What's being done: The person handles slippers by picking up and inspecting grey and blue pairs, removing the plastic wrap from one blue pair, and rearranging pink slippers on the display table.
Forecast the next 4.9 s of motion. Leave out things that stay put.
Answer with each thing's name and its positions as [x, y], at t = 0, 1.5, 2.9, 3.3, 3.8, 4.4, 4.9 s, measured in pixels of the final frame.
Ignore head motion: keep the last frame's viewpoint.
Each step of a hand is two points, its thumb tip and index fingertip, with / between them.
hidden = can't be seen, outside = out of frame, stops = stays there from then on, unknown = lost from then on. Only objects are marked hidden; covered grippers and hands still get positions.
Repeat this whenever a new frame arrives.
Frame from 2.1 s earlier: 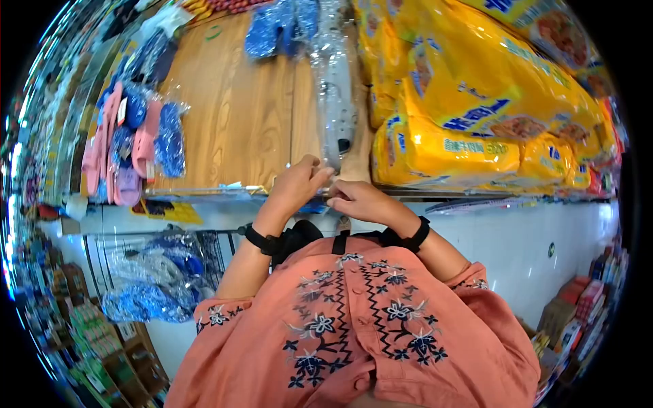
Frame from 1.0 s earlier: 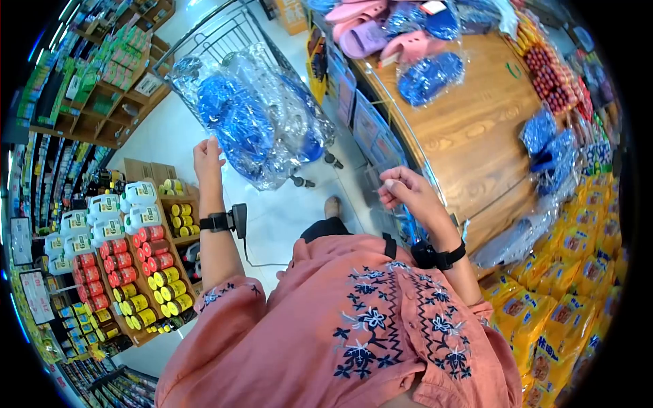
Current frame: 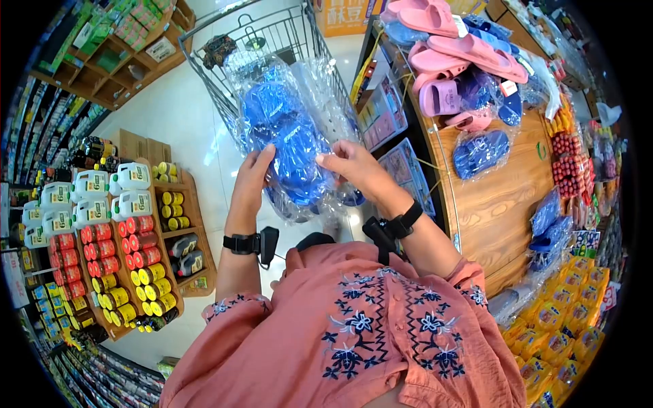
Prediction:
wrapped blue SPORT slippers: [284, 138] [487, 214] [500, 277] [509, 297] [509, 298] [505, 294] [505, 294]
wrapped grey slide slippers: hidden [327, 129] [327, 129] [327, 129] [327, 129] [327, 129] [317, 104]
left hand: [270, 148]/[274, 151] [486, 223]/[486, 207] [504, 285]/[507, 268] [509, 311]/[509, 287] [512, 299]/[508, 280] [377, 142]/[360, 129] [359, 140]/[314, 105]
right hand: [318, 158]/[325, 158] [496, 246]/[486, 237] [504, 328]/[512, 324] [503, 330]/[511, 327] [510, 329]/[515, 325] [482, 262]/[483, 254] [449, 225]/[449, 216]

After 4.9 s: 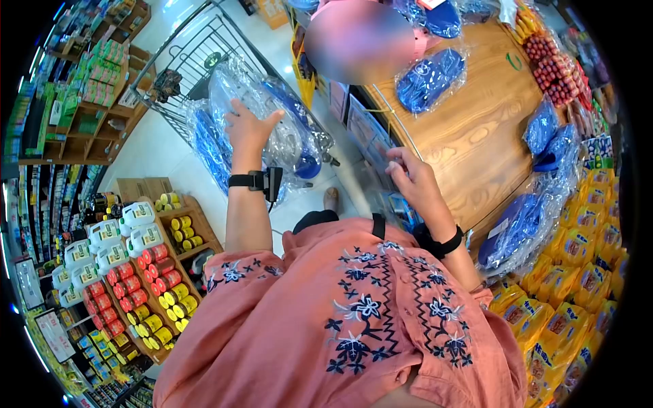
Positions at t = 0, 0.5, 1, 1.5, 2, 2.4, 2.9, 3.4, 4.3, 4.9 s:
wrapped grey slide slippers: [233, 100] [223, 97] [207, 105] [231, 100] [226, 96] [220, 100] [226, 135] [324, 92] [473, 127] [492, 148]
left hand: [280, 115]/[231, 101] [251, 121]/[212, 106] [228, 118]/[197, 114] [251, 111]/[217, 112] [248, 104]/[209, 97] [235, 103]/[198, 93] [204, 111]/[176, 101] [291, 95]/[275, 64] [448, 122]/[458, 102] [477, 129]/[480, 124]
right hand: [393, 165]/[392, 155] [383, 160]/[381, 151] [360, 154]/[358, 145] [325, 159]/[323, 151] [328, 158]/[326, 153] [330, 159]/[328, 154] [339, 149]/[334, 144] [354, 129]/[345, 112] [466, 174]/[472, 153] [484, 187]/[490, 171]

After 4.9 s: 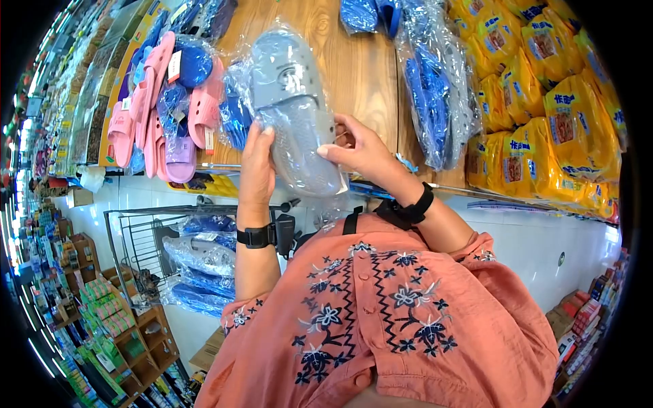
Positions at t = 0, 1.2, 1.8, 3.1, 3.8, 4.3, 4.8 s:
wrapped grey slide slippers: [294, 114] [347, 101] [399, 75] [405, 86] stops
wrapped blue slippers with white label: [200, 300] [200, 300] [200, 300] [200, 300] [195, 308] [172, 325] [196, 230]
left hand: [265, 126]/[273, 110] [346, 91]/[348, 84] [420, 110]/[398, 77] [207, 308]/[208, 325] [207, 308]/[200, 322] [174, 332]/[173, 325] [191, 245]/[197, 228]
right hand: [321, 152]/[323, 123] [392, 157]/[397, 134] [440, 135]/[444, 119] [262, 212]/[262, 206] [253, 233]/[253, 227] [226, 245]/[227, 239] [206, 235]/[211, 216]

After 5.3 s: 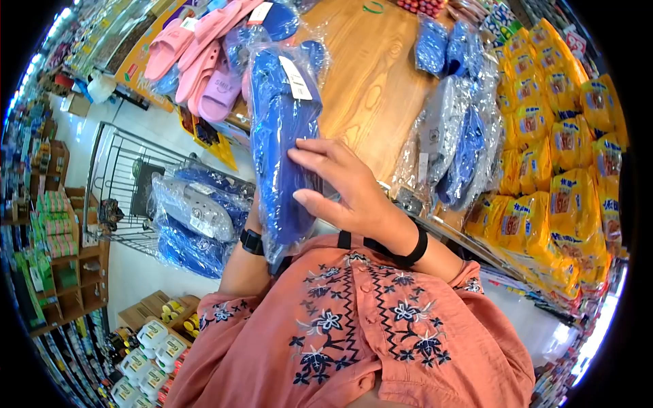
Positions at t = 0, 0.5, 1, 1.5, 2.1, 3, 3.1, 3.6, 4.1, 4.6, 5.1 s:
wrapped blue slippers with white label: [286, 148] [363, 141] [403, 124] [434, 107] [424, 111] [420, 100] stops
pink slide slippers: [219, 24] [219, 24] [219, 24] [219, 24] [219, 24] [237, 10] [240, 7] [244, 2] outside [201, 6] [203, 1]
left hand: [278, 164]/[301, 152] [364, 152]/[374, 135] [413, 116]/[402, 102] [433, 129]/[428, 101] [289, 30]/[276, 17] [229, 15]/[211, 4] [237, 12]/outside [242, 12]/outside outside [218, 13]/[199, 6] [270, 11]/outside
right hand: [301, 198]/[298, 155] [381, 194]/[377, 167] [444, 181]/[448, 162] [434, 157]/[441, 140] [411, 137]/[414, 123] [390, 123]/[394, 113] [389, 124]/[393, 114] [388, 124]/[390, 114] [384, 121]/[385, 112] [381, 122]/[382, 114] [377, 123]/[379, 113]

